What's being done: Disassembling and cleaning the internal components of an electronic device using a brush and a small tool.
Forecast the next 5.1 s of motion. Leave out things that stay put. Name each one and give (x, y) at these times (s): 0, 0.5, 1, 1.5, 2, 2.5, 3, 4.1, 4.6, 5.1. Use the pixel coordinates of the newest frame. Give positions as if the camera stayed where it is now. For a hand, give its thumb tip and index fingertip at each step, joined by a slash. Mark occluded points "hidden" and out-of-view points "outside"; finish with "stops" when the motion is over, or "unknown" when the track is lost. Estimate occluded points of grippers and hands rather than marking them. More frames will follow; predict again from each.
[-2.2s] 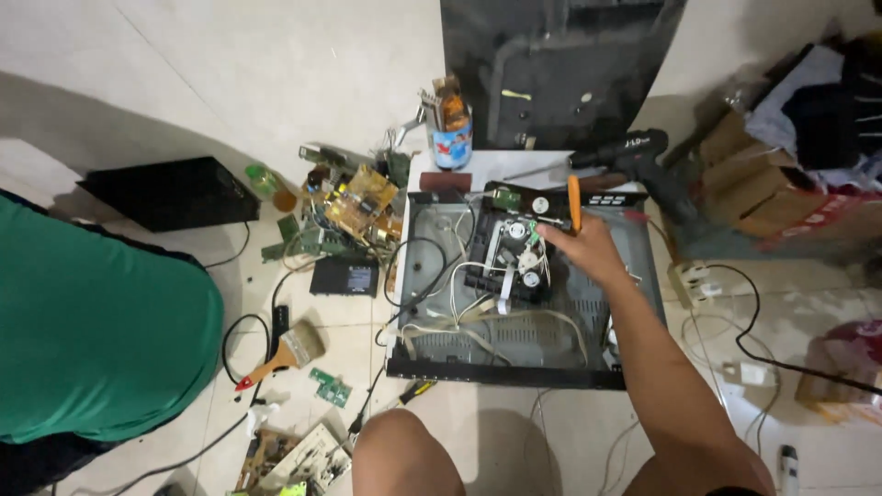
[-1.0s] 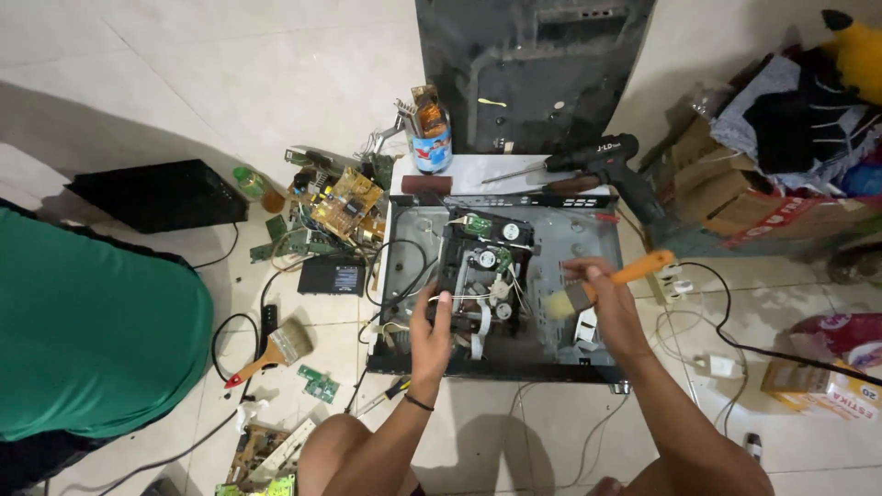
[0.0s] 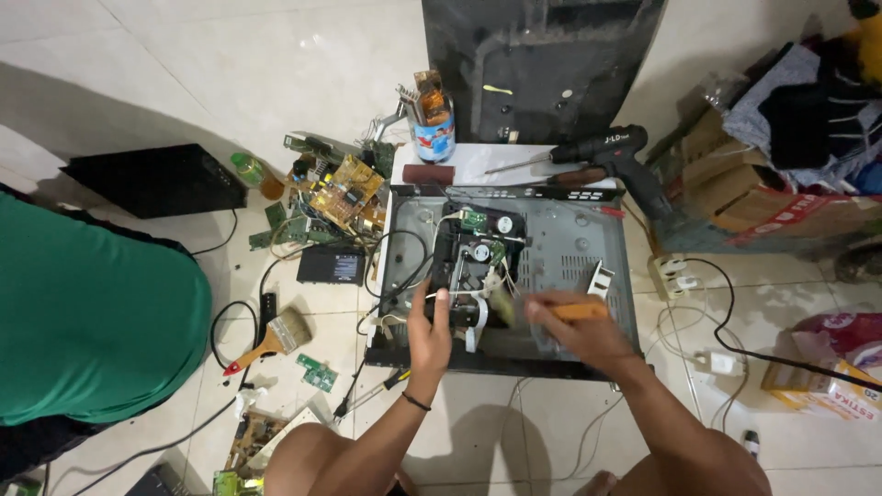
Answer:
orange-handled paintbrush: (554, 311) (546, 314) (554, 304) (565, 304) (569, 307) (570, 300) (572, 282) (575, 290) (538, 316) (559, 297)
left hand: (444, 292)/(437, 279) (439, 289)/(427, 278) (436, 288)/(430, 277) (432, 288)/(427, 276) (436, 291)/(431, 277) (435, 291)/(432, 280) (450, 292)/(439, 279) (429, 296)/(426, 288) (457, 315)/(450, 314) (473, 332)/(462, 314)
right hand: (536, 308)/(533, 301) (535, 308)/(529, 303) (536, 308)/(530, 296) (536, 312)/(532, 307) (541, 317)/(539, 306) (544, 309)/(545, 301) (546, 287)/(547, 270) (565, 281)/(554, 280) (530, 313)/(518, 301) (545, 301)/(541, 279)

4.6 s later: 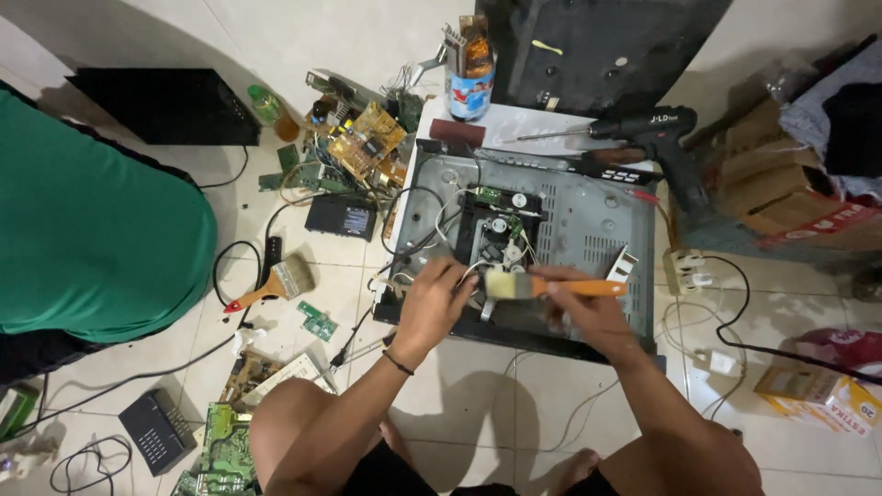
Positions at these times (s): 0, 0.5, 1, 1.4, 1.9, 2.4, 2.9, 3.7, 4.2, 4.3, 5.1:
orange-handled paintbrush: (555, 287) (580, 270) (575, 279) (561, 292) (572, 289) (575, 283) (573, 272) (581, 270) (565, 237) (558, 220) (544, 177)
thin white connector cable: (475, 266) (480, 266) (485, 254) (484, 263) (485, 263) (486, 263) (486, 260) (484, 256) (491, 261) stops
left hand: (474, 276)/(467, 275) (488, 296)/(478, 276) (498, 293)/(491, 263) (495, 284)/(492, 267) (499, 284)/(492, 268) (501, 285)/(495, 268) (502, 287)/(490, 263) (502, 281)/(485, 259) (500, 282)/(488, 268) stops
right hand: (549, 282)/(536, 270) (566, 272)/(565, 249) (568, 276)/(562, 257) (556, 284)/(550, 278) (562, 274)/(553, 279) (568, 271)/(557, 271) (569, 264)/(558, 263) (576, 261)/(563, 263) (550, 231)/(551, 226) (531, 219)/(544, 215) (526, 183)/(534, 204)

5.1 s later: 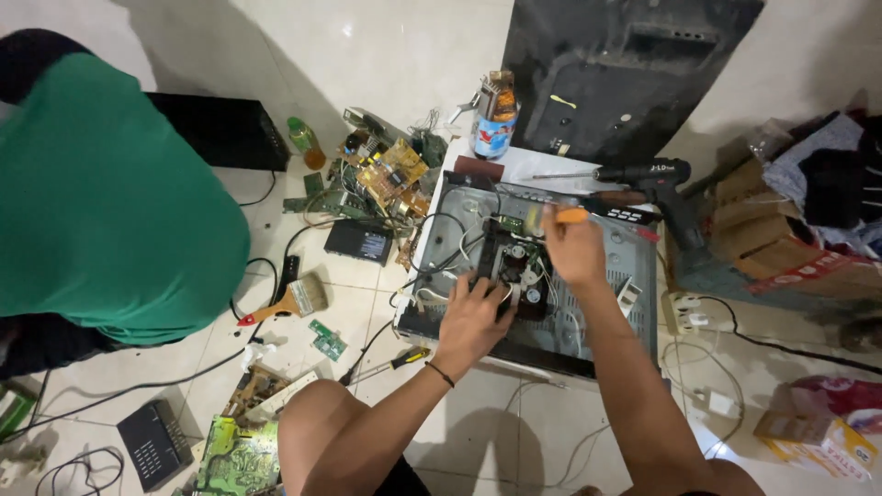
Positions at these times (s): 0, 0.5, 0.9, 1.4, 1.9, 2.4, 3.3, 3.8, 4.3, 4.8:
orange-handled paintbrush: (557, 216) (574, 226) (603, 225) (601, 234) (589, 248) (601, 245) (597, 240) (594, 244) (590, 241) (619, 236)
thin white connector cable: (504, 291) (506, 290) (506, 295) (504, 293) (502, 293) (501, 290) (470, 270) stops
right hand: (540, 220)/(546, 240) (566, 223)/(568, 240) (601, 214)/(593, 217) (597, 223)/(590, 230) (582, 239)/(577, 258) (597, 234)/(585, 246) (595, 226)/(577, 241) (592, 229)/(576, 235) (587, 231)/(574, 238) (611, 226)/(599, 227)

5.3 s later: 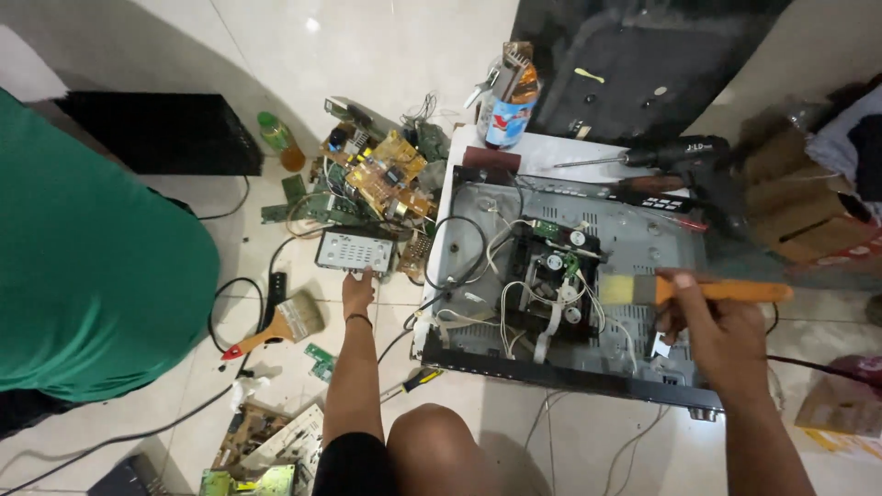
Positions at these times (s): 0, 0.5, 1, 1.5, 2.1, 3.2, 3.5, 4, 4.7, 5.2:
orange-handled paintbrush: (693, 291) (692, 300) (716, 305) (718, 312) (670, 304) (632, 309) (628, 327) (648, 318) (577, 312) (630, 308)
small black box with silver underside: (356, 252) (348, 251) (348, 248) (365, 249) (417, 299) stops
thin white connector cable: (507, 287) (507, 287) (507, 287) (507, 287) (507, 287) (537, 290) (538, 286) (533, 284) (545, 292) (577, 302)
left hand: (369, 268)/(367, 280) (371, 256)/(366, 274) (333, 279)/(334, 253) (335, 268)/(334, 247) (520, 296)/(512, 262) (536, 297)/(547, 289) (534, 295)/(544, 283) (531, 293)/(536, 281) (536, 292)/(539, 277) (583, 341)/(585, 310)
right hand: (682, 284)/(661, 279) (692, 289)/(661, 289) (713, 291)/(676, 286) (713, 298)/(677, 293) (651, 304)/(651, 291) (636, 306)/(624, 296) (631, 323)/(613, 314) (635, 323)/(629, 311) (577, 347)/(571, 340) (599, 326)/(592, 315)

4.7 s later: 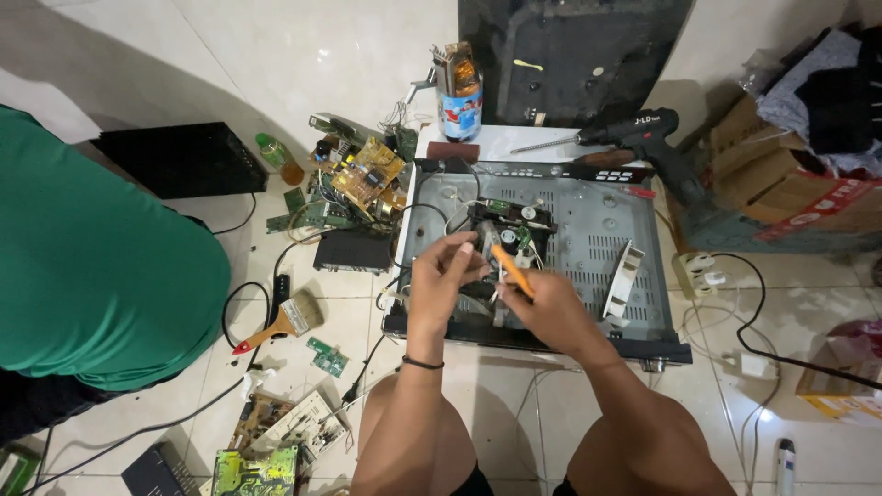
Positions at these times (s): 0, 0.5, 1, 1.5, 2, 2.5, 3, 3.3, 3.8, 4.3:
orange-handled paintbrush: (507, 265) (545, 254) (601, 249) (585, 261) (585, 254) (589, 244) (561, 258) (571, 249) (567, 247) (582, 241)
thin white connector cable: (482, 251) (503, 254) (497, 264) (497, 265) (495, 265) stops
left hand: (469, 248)/(475, 237) (507, 286)/(509, 259) (501, 276)/(500, 275) (499, 274)/(500, 272) (496, 272)/(496, 270) (495, 263)/(491, 259) (488, 269)/(496, 267) (493, 264)/(499, 262) stops
right hand: (507, 294)/(506, 291) (518, 270)/(516, 263) (587, 236)/(576, 251) (557, 251)/(551, 259) (567, 243)/(559, 248) (566, 247)/(564, 228) (543, 264)/(539, 245) (541, 258)/(540, 238) (547, 252)/(545, 234) (553, 248)/(550, 228)

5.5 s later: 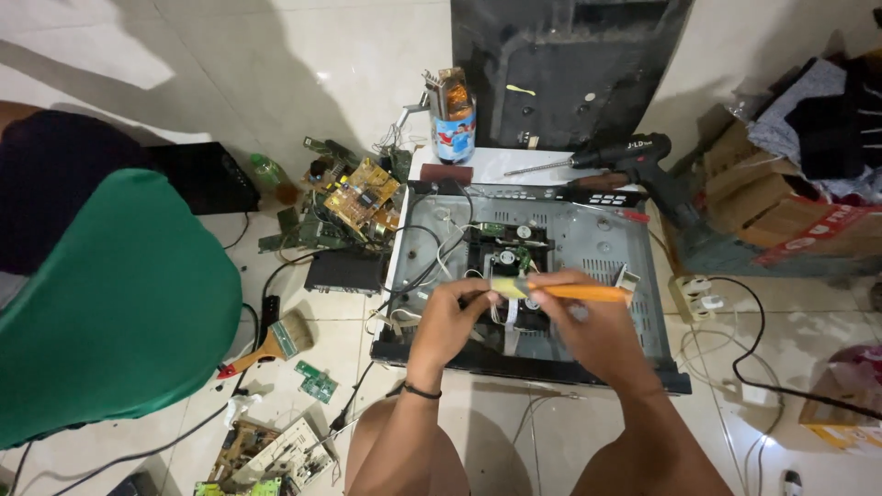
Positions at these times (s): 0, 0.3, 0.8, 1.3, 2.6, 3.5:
orange-handled paintbrush: (557, 291) (551, 292) (574, 271) (574, 274) (535, 284) (547, 280)
left hand: (495, 296)/(497, 289) (493, 295)/(498, 285) (487, 297)/(490, 284) (487, 309)/(492, 298) (472, 314)/(465, 290) (468, 314)/(464, 293)
right hand: (541, 294)/(538, 278) (537, 296)/(528, 283) (556, 275)/(562, 270) (555, 282)/(556, 278) (527, 284)/(524, 284) (524, 291)/(519, 276)

